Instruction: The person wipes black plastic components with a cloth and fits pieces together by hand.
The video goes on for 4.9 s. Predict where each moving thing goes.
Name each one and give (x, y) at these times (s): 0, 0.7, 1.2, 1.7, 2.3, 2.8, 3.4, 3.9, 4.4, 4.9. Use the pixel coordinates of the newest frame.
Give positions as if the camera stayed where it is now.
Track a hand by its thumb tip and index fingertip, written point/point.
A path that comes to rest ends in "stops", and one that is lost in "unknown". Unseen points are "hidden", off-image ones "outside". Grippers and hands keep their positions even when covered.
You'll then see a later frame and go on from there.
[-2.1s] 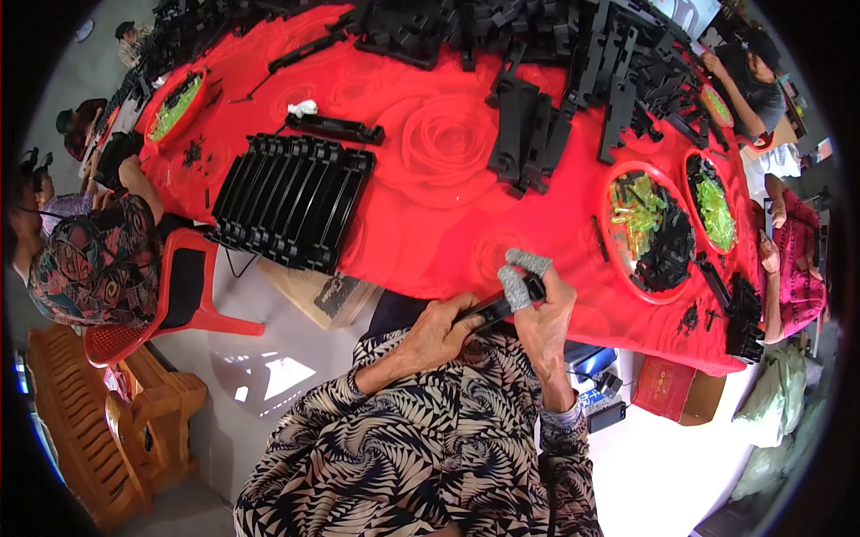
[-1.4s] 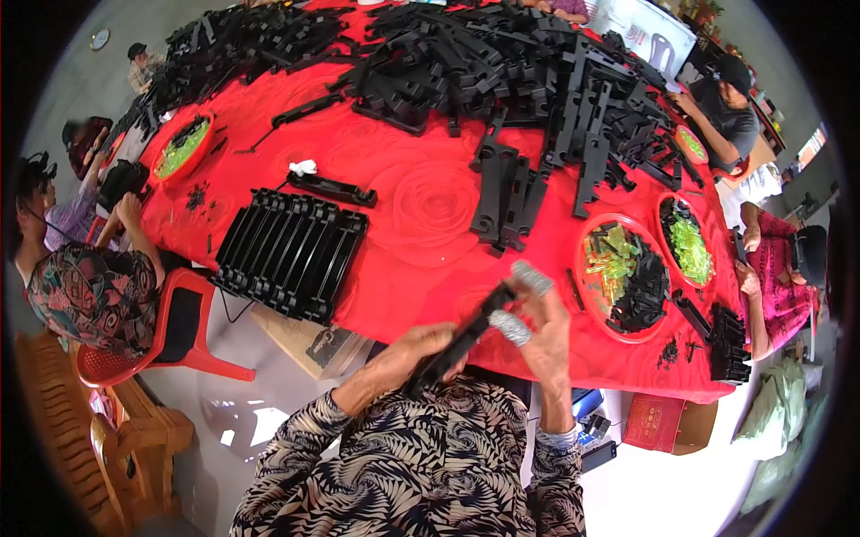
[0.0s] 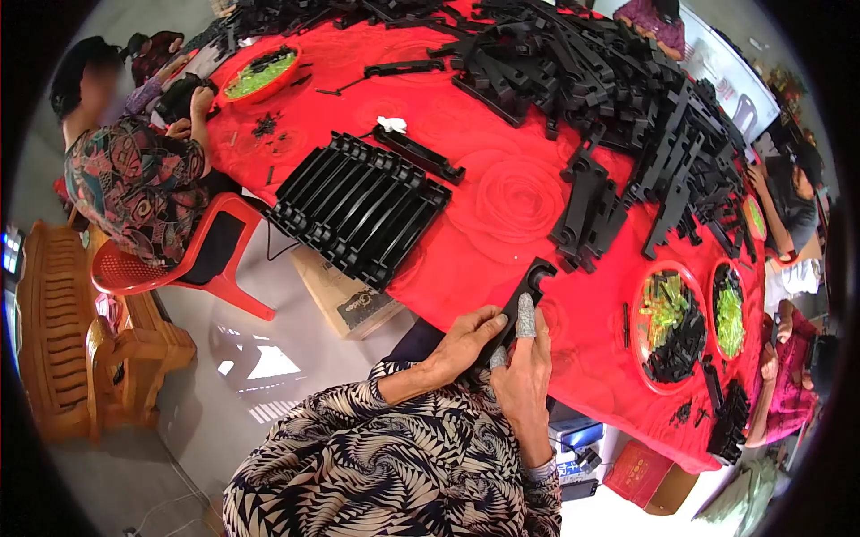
long black plastic component: (512, 314) (513, 319) (512, 320) (523, 323) (497, 352) (492, 374) (504, 356) (476, 325) (459, 322) (456, 341)
left hand: (504, 316)/(513, 321) (505, 322)/(511, 326) (505, 322)/(508, 330) (516, 329)/(514, 334) (485, 369)/(483, 350) (472, 383)/(491, 355) (483, 345)/(503, 324) (457, 268)/(480, 281) (468, 266)/(478, 284) (473, 305)/(476, 308)
right hand: (504, 350)/(529, 301) (501, 351)/(524, 309) (509, 360)/(530, 310) (517, 348)/(538, 299) (495, 373)/(509, 331) (510, 394)/(510, 364) (521, 385)/(520, 359) (482, 360)/(488, 351) (451, 341)/(452, 338) (453, 350)/(440, 353)

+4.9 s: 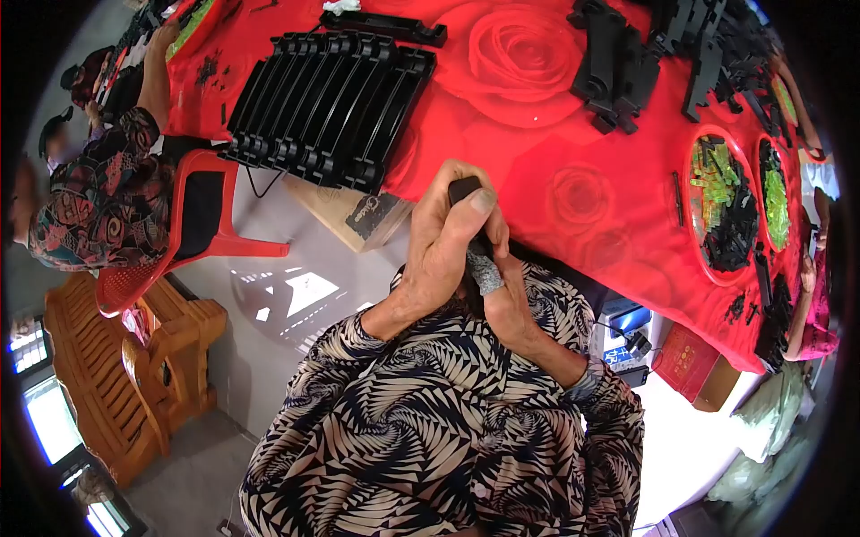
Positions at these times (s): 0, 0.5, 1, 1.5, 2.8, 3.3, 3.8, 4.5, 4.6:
long black plastic component: (474, 242) (479, 223) (450, 211) (469, 224) (473, 216) (490, 216) (470, 228) (445, 222) (444, 224)
left hand: (486, 190)/(491, 192) (481, 159)/(493, 177) (421, 144)/(451, 163) (461, 207)/(455, 156) (464, 233)/(449, 188) (476, 255)/(466, 194) (477, 173)/(493, 165) (410, 158)/(437, 155) (405, 159)/(433, 156)
right hand: (474, 251)/(459, 257) (480, 234)/(469, 220) (461, 241)/(466, 230) (474, 220)/(457, 235) (473, 226)/(463, 225) (487, 225)/(471, 229) (472, 252)/(463, 244) (461, 256)/(453, 222) (459, 256)/(453, 224)

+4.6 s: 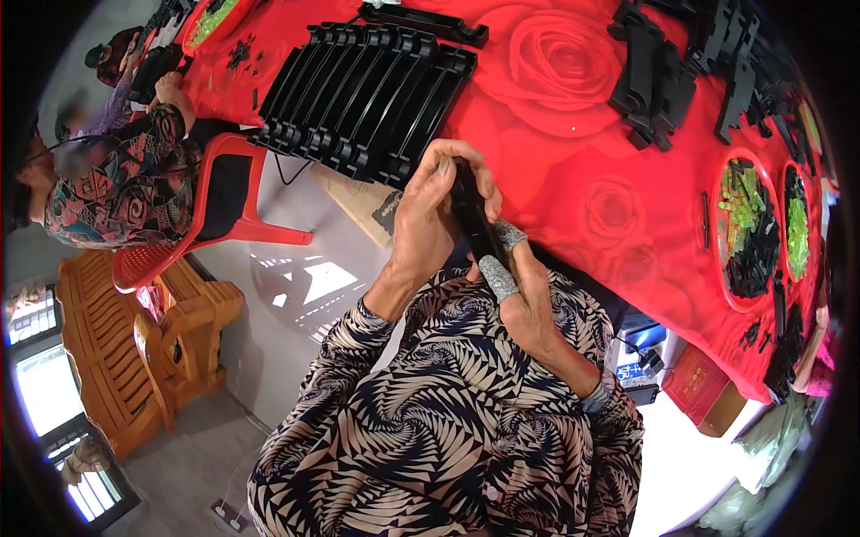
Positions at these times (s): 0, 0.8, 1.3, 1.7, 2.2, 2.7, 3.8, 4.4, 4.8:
long black plastic component: (478, 228) (485, 249) (471, 237) (435, 199) (522, 206) (539, 227) (525, 305) stops
left hand: (445, 160)/(473, 159) (472, 230)/(496, 201) (458, 208)/(479, 189) (315, 140)/(362, 118) (429, 184)/(452, 188) (468, 214)/(481, 216) (488, 302)/(498, 288) stops
right hand: (490, 261)/(486, 228) (482, 254)/(468, 238) (475, 245)/(465, 230) (488, 271)/(510, 205) (625, 197)/(623, 175) (631, 185)/(622, 170) (577, 335)/(566, 306) (568, 331)/(571, 313) (569, 333)/(571, 314)

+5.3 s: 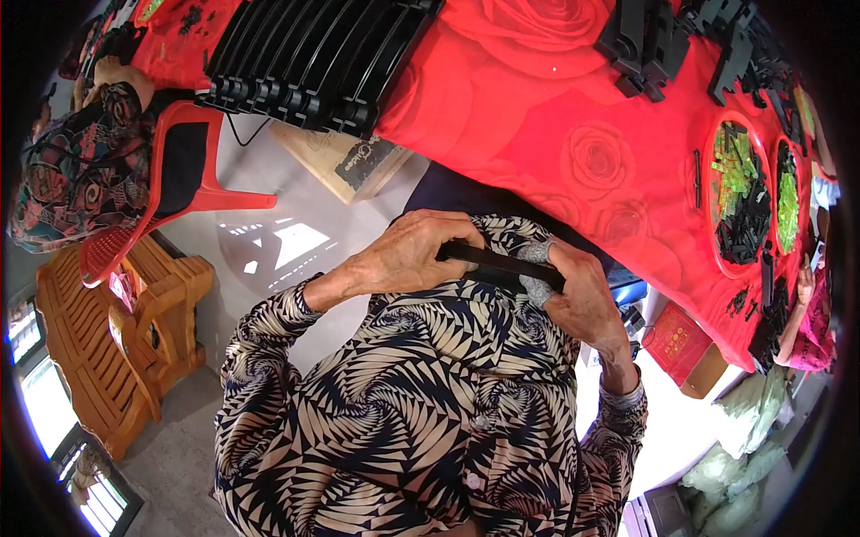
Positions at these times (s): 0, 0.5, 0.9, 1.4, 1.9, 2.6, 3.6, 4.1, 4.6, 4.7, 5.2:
long black plastic component: (499, 266) (500, 267) (498, 269) (499, 268) (498, 266) (506, 265) (536, 159) (559, 149) (549, 163) (553, 164) (545, 166)
left hand: (466, 266)/(475, 249) (466, 267)/(474, 251) (462, 272)/(470, 256) (464, 269)/(467, 255) (465, 264)/(464, 253) (468, 266)/(474, 250) (507, 174)/(527, 200) (520, 184)/(527, 167) (515, 192)/(520, 172) (516, 192)/(521, 174) (514, 179)/(520, 172)
right hand: (557, 292)/(547, 266) (551, 294)/(551, 273) (550, 288)/(537, 263) (547, 286)/(545, 267) (542, 283)/(552, 270) (554, 292)/(541, 259) (637, 188)/(668, 165) (550, 203)/(588, 146) (534, 211)/(565, 157) (536, 206)/(571, 152) (523, 210)/(568, 159)

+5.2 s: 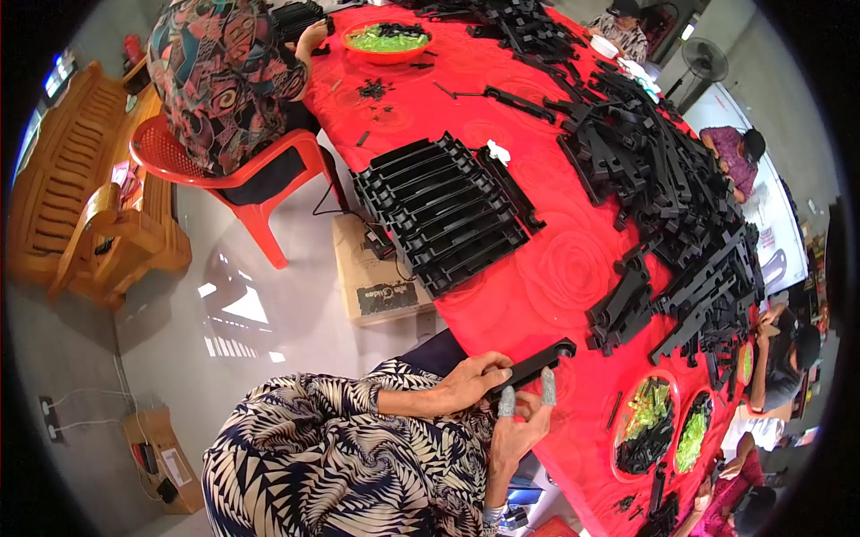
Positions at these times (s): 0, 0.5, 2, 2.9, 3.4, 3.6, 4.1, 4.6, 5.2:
long black plastic component: (524, 372) (530, 395) (491, 258) stops
long black slotted plastic component: (618, 298) (618, 298) (618, 298) (618, 298) (618, 298) (618, 298) (619, 295) (614, 294) (525, 362)
left hand: (510, 371)/(509, 369) (516, 399)/(514, 397) (466, 280)/(461, 281) (470, 271)/(468, 267) (496, 301)/(498, 291) (553, 348)/(556, 331) (601, 338)/(596, 320) (596, 335)/(593, 324) (463, 390)/(483, 381)
right hand: (505, 390)/(543, 372) (545, 398)/(551, 379) (539, 395)/(543, 381) (530, 397)/(533, 383) (522, 396)/(532, 383) (522, 395)/(532, 382) (520, 397)/(528, 383) (516, 399)/(527, 383) (523, 402)/(533, 387)

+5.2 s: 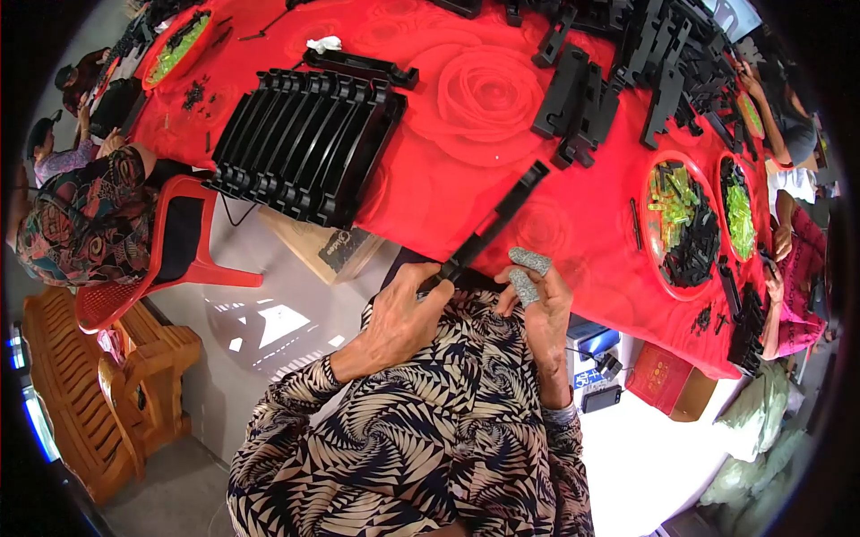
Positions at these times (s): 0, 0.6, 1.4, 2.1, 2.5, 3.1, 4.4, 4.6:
long black slotted plastic component: (486, 231) (523, 292) (543, 272) (506, 271) (502, 273) (493, 272) stops
left hand: (436, 304)/(447, 284) (453, 279)/(463, 246) (518, 274)/(526, 269) (472, 268)/(491, 284) (472, 272)/(492, 281) (469, 274)/(484, 280) (463, 263)/(479, 274) (463, 264)/(478, 277)
right hand: (513, 278)/(515, 254) (578, 308)/(578, 284) (571, 242)/(579, 228) (666, 273)/(677, 261) (666, 222)/(656, 199) (624, 264)/(633, 252) (497, 272)/(501, 260) (493, 279)/(495, 266)

